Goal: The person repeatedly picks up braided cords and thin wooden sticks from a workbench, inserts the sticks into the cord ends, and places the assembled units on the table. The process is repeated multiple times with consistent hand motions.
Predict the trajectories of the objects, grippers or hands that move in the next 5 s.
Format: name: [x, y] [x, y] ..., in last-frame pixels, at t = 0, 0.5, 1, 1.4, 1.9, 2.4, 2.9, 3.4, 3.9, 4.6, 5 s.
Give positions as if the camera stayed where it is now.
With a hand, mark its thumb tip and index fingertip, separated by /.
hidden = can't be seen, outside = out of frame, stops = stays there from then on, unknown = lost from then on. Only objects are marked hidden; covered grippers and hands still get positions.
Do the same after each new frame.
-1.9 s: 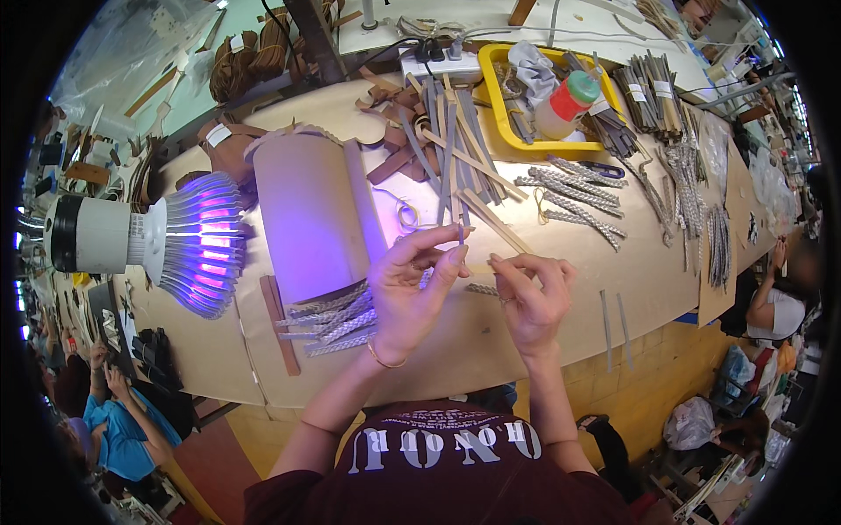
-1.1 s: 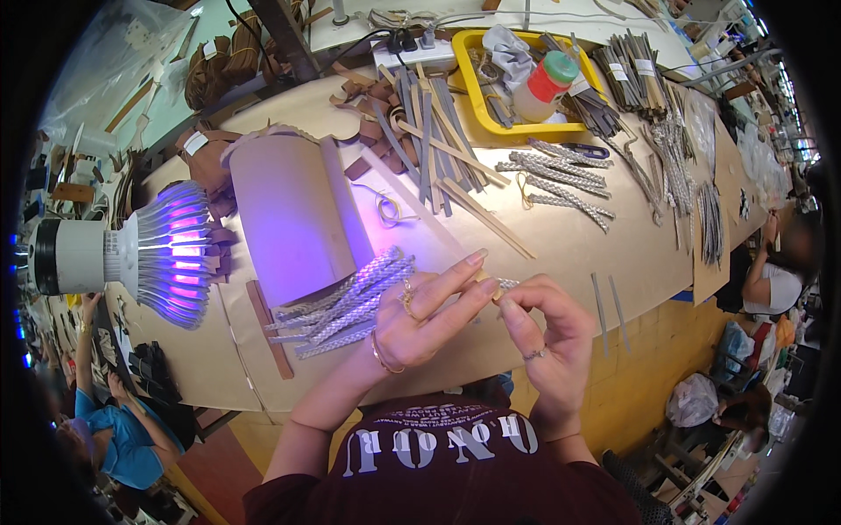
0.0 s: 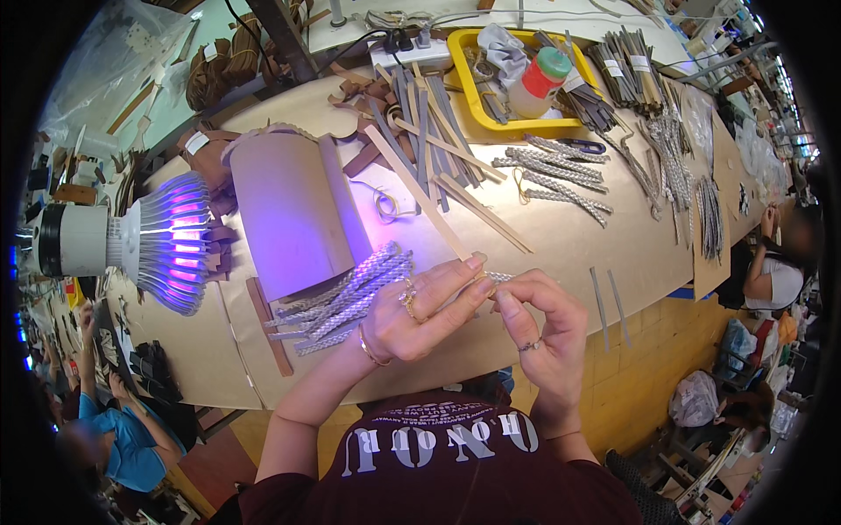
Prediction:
gray strip with tan backing: [431, 210] [490, 242] [480, 289] [487, 309] [664, 327] [632, 300] [640, 299] stops
gray strip with tan backing: [480, 217] [480, 217] [480, 217] [480, 217] [480, 217] [480, 217] [480, 217] [463, 200] [465, 197] [369, 227] [421, 226]
curled tan backing paper: hidden hidden hidden hidden [393, 259] [416, 268] [365, 207] stops
left hand: [466, 296]/[478, 278] [475, 298]/[487, 275] [461, 278]/[476, 281] [461, 282]/[477, 297] [371, 235]/[387, 247] [389, 249]/[403, 261] [372, 229]/[361, 209] [407, 253]/[398, 230] [451, 214]/[448, 190] [369, 241]/[355, 226] [432, 280]/[438, 268]
right hand: [498, 299]/[493, 295] [496, 295]/[499, 287] [483, 325]/[493, 291] [486, 339]/[497, 323] [667, 309]/[667, 305] [624, 274]/[650, 282] [548, 218]/[560, 209] [466, 196]/[473, 189] [475, 208]/[480, 204] [473, 176]/[488, 139] [456, 299]/[458, 287]

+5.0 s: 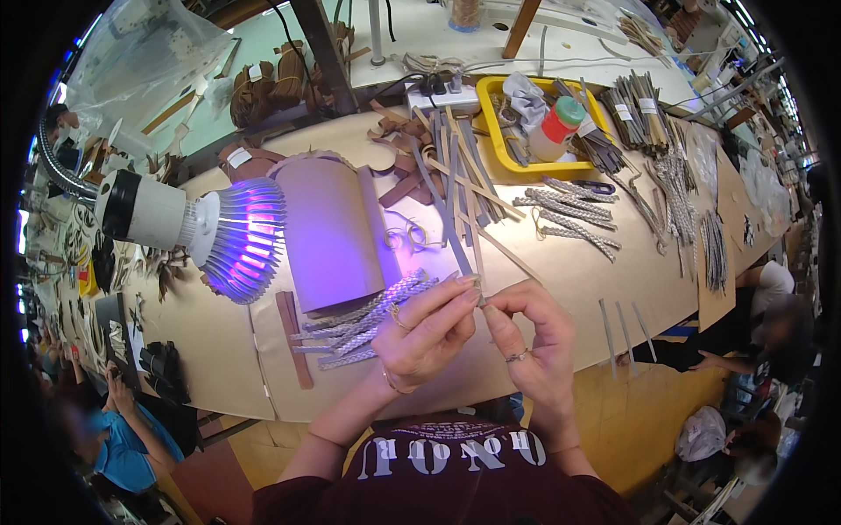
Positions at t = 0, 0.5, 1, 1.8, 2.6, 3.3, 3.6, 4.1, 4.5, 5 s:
gray strip with tan backing: [457, 249] [461, 257] [492, 284] [403, 336] [503, 374] [646, 337] [634, 335] stops
left hand: [460, 300]/[468, 287] [470, 309]/[480, 293] [477, 304]/[483, 287] [291, 341]/[302, 331] [475, 365]/[477, 357] [477, 357]/[484, 333] [483, 361]/[493, 338] [476, 361]/[484, 337] [468, 349]/[475, 325] [464, 341]/[469, 316]
right hand: [483, 315]/[484, 304] [495, 311]/[497, 307] [493, 307]/[496, 297] [545, 251]/[541, 236] [495, 370]/[479, 382] [620, 312]/[627, 337] [628, 318]/[645, 343] [487, 211]/[498, 213] [464, 197]/[472, 197] [494, 175]/[502, 180]

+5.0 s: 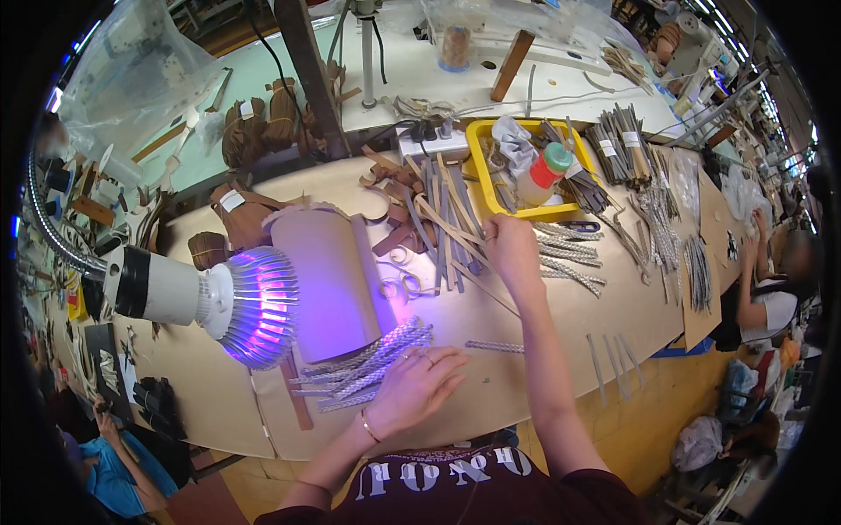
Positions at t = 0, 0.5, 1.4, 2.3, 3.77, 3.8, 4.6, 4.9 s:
gray strip with tan backing: hidden [462, 226] [480, 364] [484, 348] [487, 364] [490, 363] [636, 353] [639, 353]
curled tan backing paper: hidden hidden hidden hidden hidden hidden [389, 323] [379, 300]
left hand: [459, 382]/[463, 359] [457, 375]/[462, 353] [451, 332]/[450, 308] [464, 366]/[487, 348] [470, 363]/[482, 364] [467, 358]/[479, 360] [364, 304]/[376, 301] [363, 291]/[369, 282]
right hand: [484, 220]/[491, 223] [468, 219]/[477, 225] [476, 364]/[481, 360] [501, 368]/[500, 363] [486, 377]/[482, 374] [485, 381]/[483, 377] [633, 335]/[637, 325] [627, 336]/[648, 337]

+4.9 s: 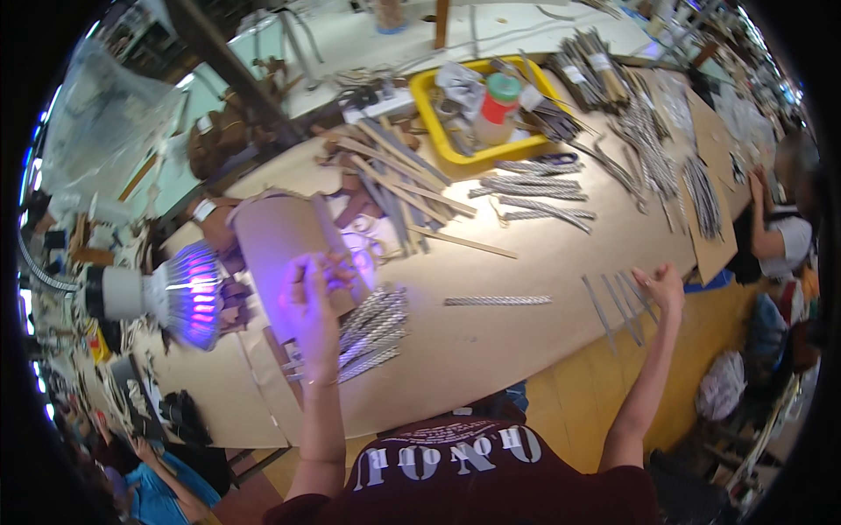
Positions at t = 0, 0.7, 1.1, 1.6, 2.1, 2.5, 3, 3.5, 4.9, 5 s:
gray strip with tan backing: [464, 243] [453, 240] [434, 284] [385, 279] [391, 289] [422, 307] [417, 305] [419, 305] [378, 264] [393, 280]
curled tan backing paper: [339, 272] [357, 250] stops
left hand: [321, 265]/[328, 256] [382, 281]/[367, 250] [407, 287]/[400, 260] [411, 314]/[406, 300] [418, 317]/[417, 299] [424, 318]/[423, 294] [414, 314]/[418, 293] [420, 318]/[421, 295] stops
right hand: [634, 274]/[659, 273] [459, 243]/[472, 239] [453, 293]/[461, 294] [432, 335]/[433, 321] [439, 322]/[443, 317] [438, 315]/[440, 303] [435, 316]/[440, 306] [439, 313]/[442, 307] [442, 321]/[441, 310] [441, 320]/[441, 310]

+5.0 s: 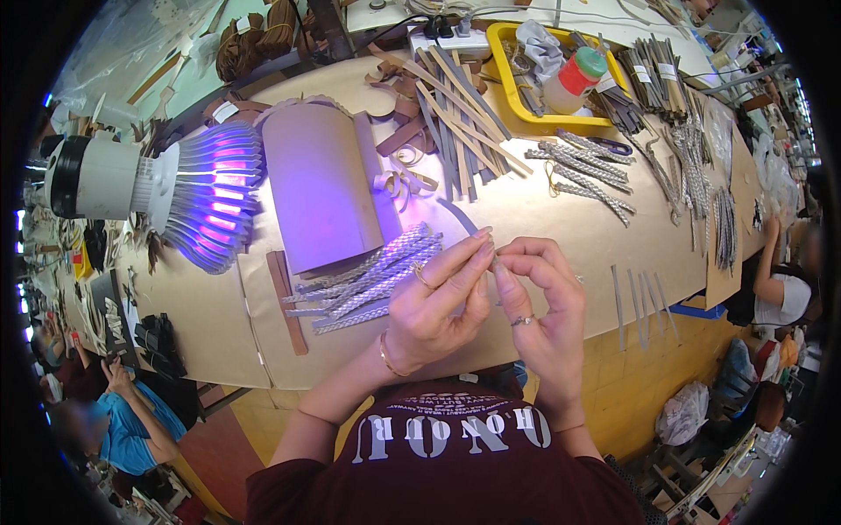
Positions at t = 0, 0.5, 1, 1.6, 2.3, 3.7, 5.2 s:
gray strip with tan backing: [464, 220] [461, 211] [481, 221] [408, 243] [445, 240] hidden [667, 301]
left hand: [476, 272]/[488, 243] [476, 280]/[491, 247] [485, 269]/[492, 244] [283, 259]/[307, 231] [431, 343]/[431, 324] [508, 353]/[512, 346] [479, 319]/[484, 308]
right hand: [497, 277]/[497, 266] [499, 276]/[501, 266] [500, 272]/[503, 259] [615, 241]/[600, 232] [460, 213]/[478, 191] [650, 239]/[665, 242] [444, 182]/[456, 188]

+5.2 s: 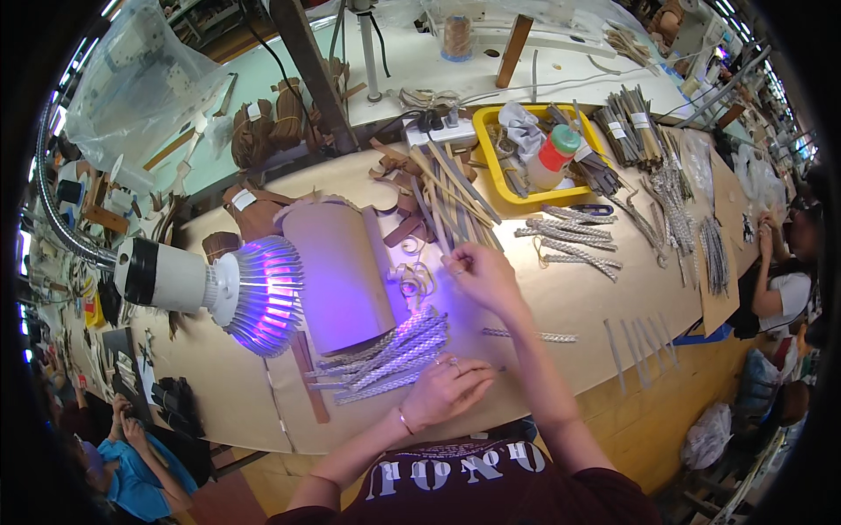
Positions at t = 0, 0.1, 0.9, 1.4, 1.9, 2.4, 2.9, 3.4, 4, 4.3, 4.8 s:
gray strip with tan backing: [440, 236] [455, 234] [484, 297] [455, 258] hidden hidden hidden hidden hidden hidden hidden
gray strip with tan backing: hidden hidden hidden hidden hidden hidden [452, 191] [530, 197] [529, 311] [506, 321] [534, 363]
bunch of gray and tan strips: [455, 197] [455, 197] [455, 197] [455, 197] [452, 205] [433, 210] [440, 213] [451, 204] [461, 216] stops
left hand: [485, 383]/[488, 374] [484, 380]/[487, 367] [463, 271]/[465, 257] [439, 223]/[408, 196] [462, 244]/[438, 225] [454, 236]/[429, 214] [464, 229]/[440, 209] [471, 239]/[448, 215] [484, 289]/[478, 265] [497, 324]/[499, 308] [518, 369]/[530, 355]
right hand: [445, 265]/[456, 269] [458, 269]/[465, 277] [506, 340]/[508, 341] [496, 241]/[504, 247] [470, 213]/[483, 198] [454, 224]/[457, 210] [452, 204]/[460, 202] [528, 179]/[528, 176] [513, 288]/[510, 284] [513, 323]/[517, 317] [530, 375]/[532, 362]

